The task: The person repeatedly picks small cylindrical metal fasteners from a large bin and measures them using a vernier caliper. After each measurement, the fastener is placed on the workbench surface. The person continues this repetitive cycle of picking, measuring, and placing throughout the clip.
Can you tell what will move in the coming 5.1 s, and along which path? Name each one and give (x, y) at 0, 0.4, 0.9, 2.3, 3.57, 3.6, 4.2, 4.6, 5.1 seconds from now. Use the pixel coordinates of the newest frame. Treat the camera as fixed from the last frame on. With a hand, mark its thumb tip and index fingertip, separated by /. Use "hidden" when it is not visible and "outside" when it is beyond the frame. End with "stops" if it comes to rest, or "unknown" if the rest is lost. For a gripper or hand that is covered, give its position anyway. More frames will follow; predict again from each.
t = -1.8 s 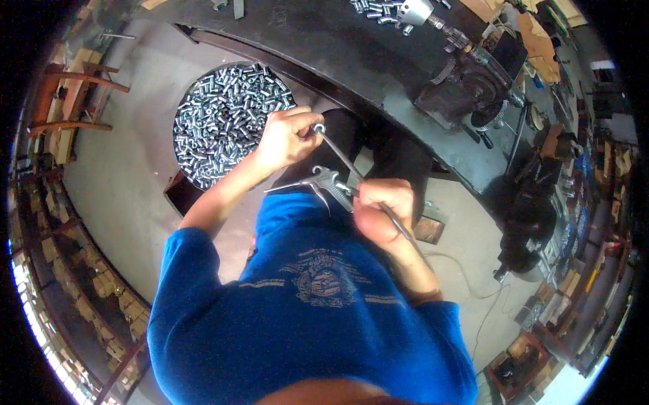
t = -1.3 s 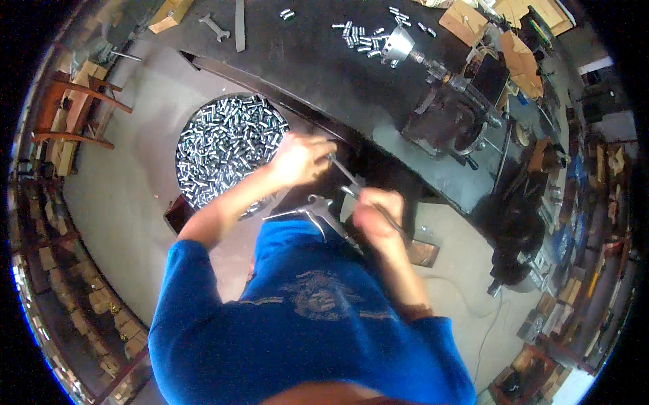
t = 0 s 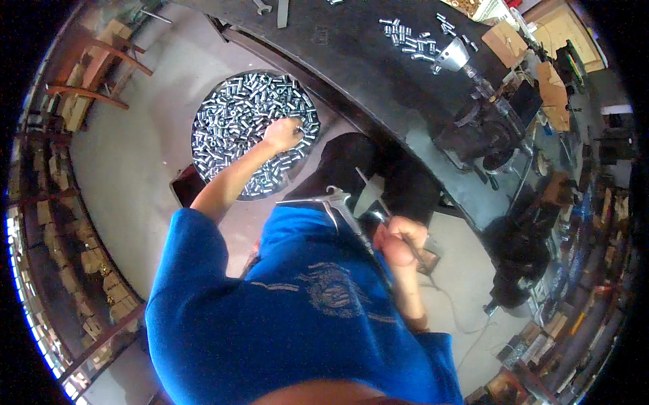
long thin metal file: (389, 213) (391, 218) (382, 216) (376, 215) (374, 208) (373, 209) (375, 209) (388, 207) (376, 186)
small cylindrical metal fastener: hidden hidden (326, 168) (349, 192) (326, 159) (327, 157) (334, 157) (342, 158) (342, 119)
left hand: (299, 136)/(299, 128) (307, 131)/(303, 129) (321, 159)/(328, 163) (352, 198)/(358, 191) (321, 163)/(330, 153) (323, 162)/(332, 153) (329, 164)/(339, 150) (339, 165)/(348, 152) (349, 182)/(365, 166)
right hand: (383, 231)/(398, 243) (377, 233)/(392, 245) (368, 222)/(378, 229) (354, 228)/(371, 224) (351, 213)/(366, 219) (353, 219)/(369, 224) (359, 218)/(372, 224) (372, 217)/(382, 227) (359, 192)/(371, 200)

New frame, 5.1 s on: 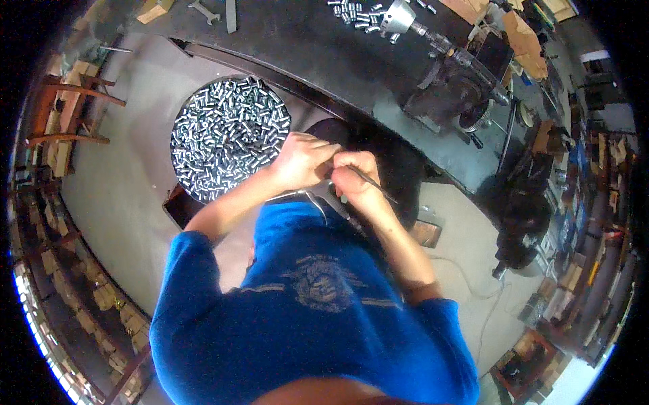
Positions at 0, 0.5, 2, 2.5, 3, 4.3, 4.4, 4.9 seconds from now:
long thin metal file: (350, 166) (380, 197) (366, 208) (364, 197) (352, 195) (349, 182) (367, 189) (369, 202)
small cylindrical metal fastener: (303, 107) (290, 59) hidden hidden hidden hidden hidden hidden
small cylindrical metal fastener: hidden hidden hidden (300, 151) (320, 181) (300, 137) (299, 134) (354, 25)
left hand: (326, 168)/(338, 149) (301, 62)/(294, 48) (279, 118)/(274, 114) (291, 140)/(303, 150) (319, 173)/(322, 178) (312, 165)/(318, 150) (299, 141)/(298, 128) (355, 31)/(352, 25)
right hand: (334, 175)/(349, 181) (369, 211)/(383, 221) (356, 223)/(373, 227) (351, 207)/(365, 211) (322, 209)/(350, 207) (332, 192)/(343, 197) (356, 200)/(368, 211) (357, 218)/(374, 224)

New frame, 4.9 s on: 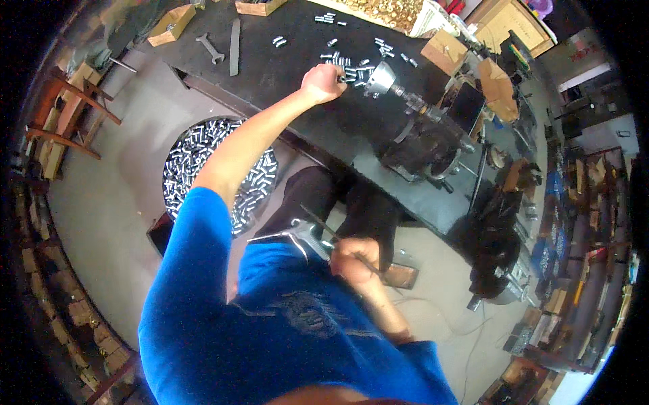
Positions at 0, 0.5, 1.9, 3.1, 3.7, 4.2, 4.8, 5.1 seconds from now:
long thin metal file: (347, 245) (341, 247) (334, 238) (344, 245) (322, 228) (343, 224) (357, 246) (346, 247)
small cylindrical metal fastener: hidden hidden (286, 210) (288, 200) (302, 197) (313, 194) (352, 66) hidden
left hand: (343, 86)/(341, 80) (254, 134)/(257, 125) (276, 201)/(292, 205) (293, 204)/(295, 193) (297, 219)/(308, 206) (305, 202)/(313, 189) (350, 74)/(355, 57) (258, 137)/(262, 127)
right hand: (336, 259)/(351, 265) (332, 263)/(349, 267) (318, 247)/(335, 248) (331, 255)/(347, 260) (308, 236)/(322, 239) (333, 232)/(345, 238) (343, 256)/(359, 262) (337, 259)/(352, 263)

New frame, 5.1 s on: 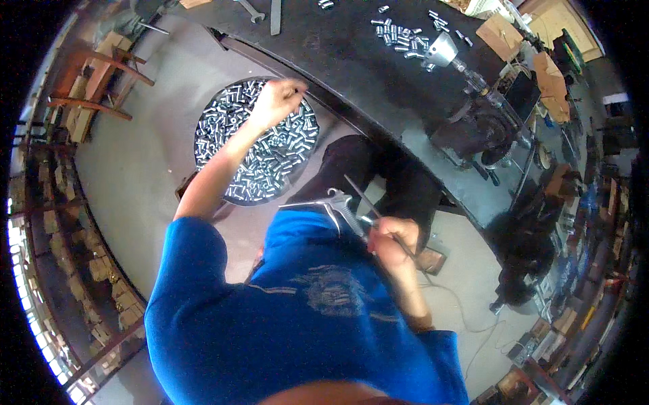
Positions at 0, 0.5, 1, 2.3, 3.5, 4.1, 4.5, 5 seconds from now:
long thin metal file: (385, 224) (384, 224) (381, 217) (375, 217) (378, 206) (377, 227) (364, 201) (386, 216)
small cylindrical metal fastener: hidden hidden (320, 154) (350, 195) (350, 187) (332, 166) (337, 143) (342, 116)
left hand: (301, 99)/(305, 89) (318, 124)/(305, 120) (320, 162)/(325, 150) (350, 193)/(353, 192) (351, 194)/(357, 185) (330, 171)/(338, 160) (342, 187)/(356, 173) (345, 121)/(344, 111)
right hand: (374, 236)/(389, 242) (371, 236)/(386, 242) (367, 226)/(379, 235) (349, 220)/(377, 225) (362, 214)/(372, 222) (366, 241)/(382, 249) (346, 201)/(359, 206) (373, 229)/(384, 237)

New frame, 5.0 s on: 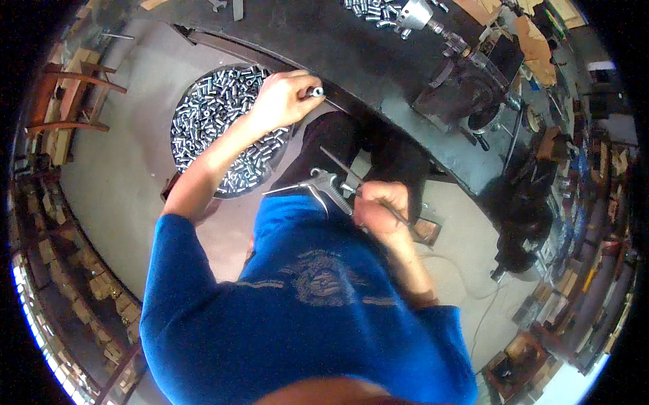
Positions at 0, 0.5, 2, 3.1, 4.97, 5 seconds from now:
long thin metal file: (372, 192) (375, 201) (359, 196) (361, 198) (361, 192) (361, 192)
small cylindrical metal fastener: (315, 92) outside hidden hidden hidden hidden
left hand: (319, 97)/(316, 87) (381, 3)/outside (258, 120)/(257, 118) (256, 139)/(262, 129) (298, 153)/(310, 169) (297, 152)/(308, 170)
right hand: (360, 207)/(373, 215) (360, 211)/(377, 219) (348, 212)/(364, 220) (349, 216)/(363, 219) (344, 202)/(364, 202) (343, 202)/(364, 202)

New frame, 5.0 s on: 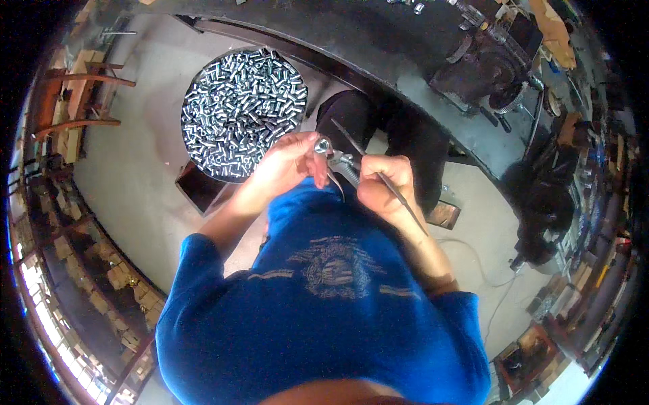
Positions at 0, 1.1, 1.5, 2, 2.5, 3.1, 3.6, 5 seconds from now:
long thin metal file: (377, 174) (378, 169) (376, 192) (377, 162) (384, 186) (379, 184) (383, 190) (364, 176)
small cylindrical metal fastener: (322, 146) (332, 142) (316, 127) (319, 113) outside hidden hidden hidden
left hand: (309, 133)/(320, 152) (340, 149)/(343, 141) (314, 133)/(318, 118) (318, 118)/(319, 106) (381, 3)/outside (265, 98)/(260, 96) (271, 107)/(270, 104) (333, 153)/(335, 146)
right hand: (358, 184)/(380, 184) (354, 177)/(376, 185) (361, 211)/(387, 214) (365, 184)/(381, 187) (368, 202)/(386, 206) (367, 200)/(385, 204) (367, 201)/(382, 208) (335, 188)/(365, 185)

